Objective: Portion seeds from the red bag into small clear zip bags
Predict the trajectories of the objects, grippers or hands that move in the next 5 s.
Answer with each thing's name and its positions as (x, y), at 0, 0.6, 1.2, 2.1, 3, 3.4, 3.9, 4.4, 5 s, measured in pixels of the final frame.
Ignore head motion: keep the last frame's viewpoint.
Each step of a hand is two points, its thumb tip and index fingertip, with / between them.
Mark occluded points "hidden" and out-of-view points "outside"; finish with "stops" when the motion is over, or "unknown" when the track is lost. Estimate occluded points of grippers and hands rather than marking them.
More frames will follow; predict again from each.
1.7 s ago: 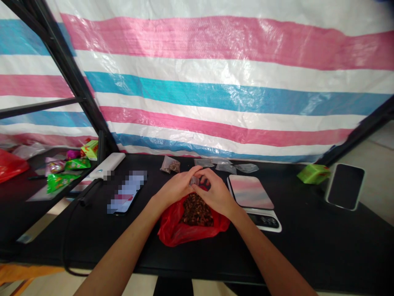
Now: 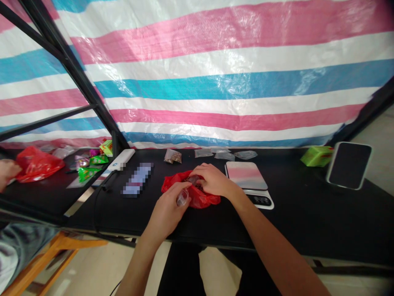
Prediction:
red plastic bag of seeds: (192, 191) (192, 186) (193, 189) (193, 183) (189, 184) (186, 192) (192, 192) (198, 194) (183, 195)
small clear plastic scoop cup: (194, 179) (195, 172) (194, 171) (193, 177) (193, 177) (193, 177) hidden hidden (194, 179)
small clear zip bag: (182, 198) (179, 196) (184, 207) (184, 191) (185, 201) (176, 211) (195, 175) (197, 176) (177, 218)
left hand: (189, 198)/(192, 184) (187, 191)/(192, 189) (190, 200)/(196, 204) (191, 189)/(196, 192) (194, 200)/(198, 205) (187, 206)/(194, 196) (196, 174)/(201, 174) (200, 174)/(205, 173) (180, 208)/(185, 203)
right hand: (200, 181)/(190, 179) (201, 172)/(191, 169) (200, 171)/(190, 167) (208, 206)/(191, 202) (252, 258)/(237, 247) (215, 194)/(200, 190) (205, 211)/(189, 202) (182, 248)/(166, 228) (202, 180)/(189, 178)

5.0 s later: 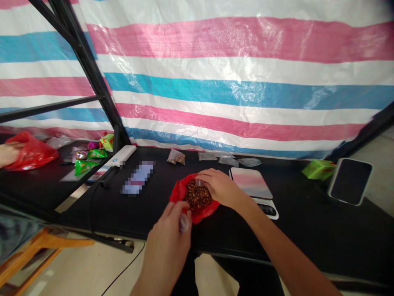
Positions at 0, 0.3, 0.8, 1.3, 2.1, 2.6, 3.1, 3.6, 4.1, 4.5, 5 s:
red plastic bag of seeds: (196, 198) (193, 195) (199, 214) (199, 221) (198, 210) (191, 209) (198, 229) stops
small clear plastic scoop cup: (199, 182) (200, 186) (201, 198) (202, 207) (214, 206) (200, 201) (200, 193) (198, 198) (199, 206) stops
small clear zip bag: (183, 222) (194, 223) (194, 252) (190, 251) (181, 199) (176, 192) (175, 191) (193, 203) (195, 209) stops
left hand: (187, 211)/(191, 207) (190, 218)/(201, 215) (195, 241)/(205, 251) (195, 237)/(208, 236) (189, 198)/(187, 193) (191, 189)/(193, 188) (182, 189)/(180, 173) (199, 202)/(200, 181) (203, 208)/(205, 198) (206, 209)/(209, 200) (207, 209)/(214, 202)
right hand: (208, 184)/(195, 181) (206, 189)/(195, 184) (208, 200)/(195, 194) (211, 208)/(195, 203) (216, 208)/(209, 204) (201, 206)/(197, 198) (203, 197)/(201, 189) (208, 203)/(187, 190) (208, 208)/(187, 198) (204, 209)/(187, 202) (202, 209)/(187, 193)

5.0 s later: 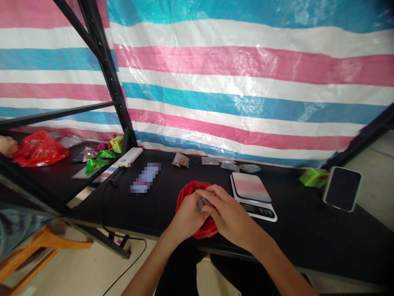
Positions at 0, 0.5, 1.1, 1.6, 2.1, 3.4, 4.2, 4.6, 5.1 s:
red plastic bag of seeds: (203, 222) (203, 222) (202, 202) (205, 209) (209, 203) (202, 192) (200, 190) stops
small clear plastic scoop cup: (204, 202) (216, 189) (220, 200) (216, 216) (220, 200) (210, 182) (209, 183) (202, 187) (202, 191)
small clear zip bag: (200, 206) (187, 196) (186, 220) (206, 242) (196, 224) (197, 174) (190, 175) (191, 173) (196, 172)
left hand: (212, 207)/(217, 200) (196, 195)/(194, 197) (189, 218)/(191, 220) (204, 237)/(212, 235) (204, 222)/(205, 225) (200, 181)/(200, 177) (201, 174)/(198, 172) (200, 171)/(197, 170) (204, 174)/(201, 174)
right hand: (208, 205)/(195, 190) (219, 193)/(215, 184) (219, 205)/(216, 196) (219, 223)/(213, 213) (221, 204)/(216, 195) (216, 186)/(209, 181) (214, 188)/(205, 182) (211, 189)/(199, 188) (208, 195)/(199, 191)

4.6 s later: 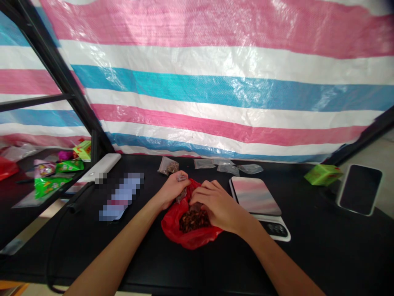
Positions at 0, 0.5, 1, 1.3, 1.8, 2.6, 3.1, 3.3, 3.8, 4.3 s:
red plastic bag of seeds: (191, 220) (190, 224) (196, 223) (196, 223) (196, 223) (194, 227) (196, 225) (197, 227) (195, 224) (195, 224)
small clear plastic scoop cup: (196, 206) (196, 211) (200, 187) (198, 185) (197, 186) (196, 210) (192, 213) (190, 211) (196, 185) (202, 178)
small clear zip bag: (182, 186) (187, 184) (187, 180) (190, 187) (191, 187) (154, 211) (172, 238) (172, 248) (171, 179) (192, 180)
left hand: (192, 182)/(188, 180) (197, 187)/(194, 187) (196, 182)/(194, 179) (204, 190)/(201, 185) (204, 192)/(201, 187) (168, 206)/(162, 214) (189, 229)/(178, 237) (187, 238)/(176, 248) (184, 185)/(180, 186) (208, 187)/(206, 180)
right hand: (207, 208)/(192, 208) (205, 217)/(192, 212) (205, 195)/(199, 182) (206, 188)/(194, 180) (205, 189)/(192, 184) (209, 211)/(193, 212) (203, 222)/(187, 220) (202, 220)/(187, 218) (206, 192)/(198, 183) (209, 184)/(200, 174)

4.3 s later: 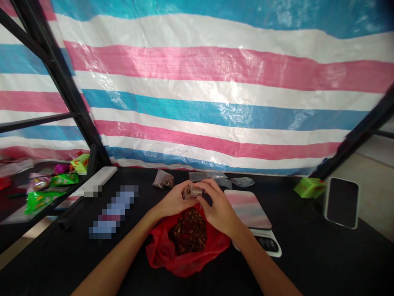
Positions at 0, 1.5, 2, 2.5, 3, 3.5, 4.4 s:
small clear plastic scoop cup: (196, 192) (190, 223) stops
small clear zip bag: (187, 193) (245, 208) (245, 208) (245, 208) (246, 207) (225, 205) (203, 234)
left hand: (200, 200)/(199, 193) (187, 189)/(191, 183) (184, 186)/(187, 187) (183, 187)/(186, 189) (185, 187)/(188, 191) (196, 199)/(198, 195) (186, 189)/(190, 195)
right hand: (202, 197)/(193, 187) (257, 190)/(255, 184) (278, 189)/(268, 187) (267, 190)/(257, 191) (254, 195)/(249, 193) (231, 192)/(230, 191) (202, 240)/(201, 231)

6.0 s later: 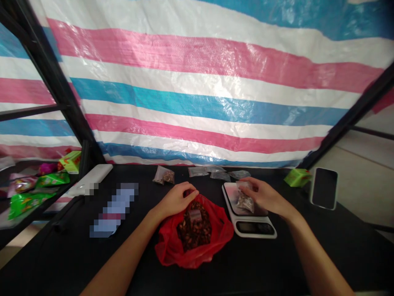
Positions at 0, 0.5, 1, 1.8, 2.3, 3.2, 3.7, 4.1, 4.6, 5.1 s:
small clear zip bag: (245, 198) (241, 198) (241, 198) (241, 199) (197, 179) (195, 185) stops
left hand: (198, 191)/(198, 195) (191, 182)/(192, 192) (189, 182)/(188, 192) (189, 182)/(188, 192) (191, 179)/(192, 171) (191, 180)/(193, 180) (193, 181)/(194, 183) (195, 181)/(196, 182) (194, 181)/(195, 182) (192, 181)/(192, 181)
right hand: (240, 185)/(238, 179) (258, 178)/(251, 183) (257, 179)/(249, 185) (244, 183)/(244, 181) (204, 177)/(202, 177) (204, 180)/(202, 182) (202, 182)/(201, 184) stops

